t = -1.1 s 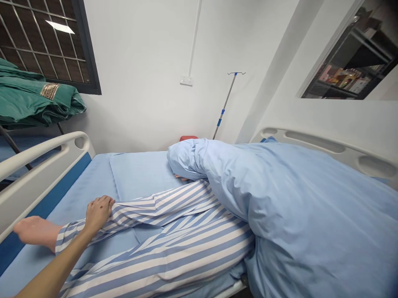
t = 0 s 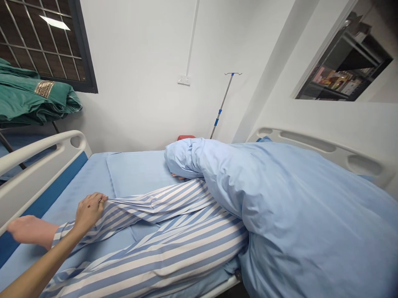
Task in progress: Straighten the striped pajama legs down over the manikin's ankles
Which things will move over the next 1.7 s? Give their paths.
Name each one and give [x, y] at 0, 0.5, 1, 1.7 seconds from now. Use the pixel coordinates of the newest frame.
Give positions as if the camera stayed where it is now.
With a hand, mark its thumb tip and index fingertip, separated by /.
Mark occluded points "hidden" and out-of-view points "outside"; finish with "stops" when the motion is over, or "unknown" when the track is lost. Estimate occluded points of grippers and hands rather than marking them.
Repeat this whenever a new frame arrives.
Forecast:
left hand: [106, 197]/[106, 201] [95, 199]/[96, 201] [81, 235]/[82, 223] [130, 217]/[128, 202]
right hand: [66, 278]/[69, 282] [17, 220]/[7, 241] [13, 223]/outside [13, 221]/[0, 243]

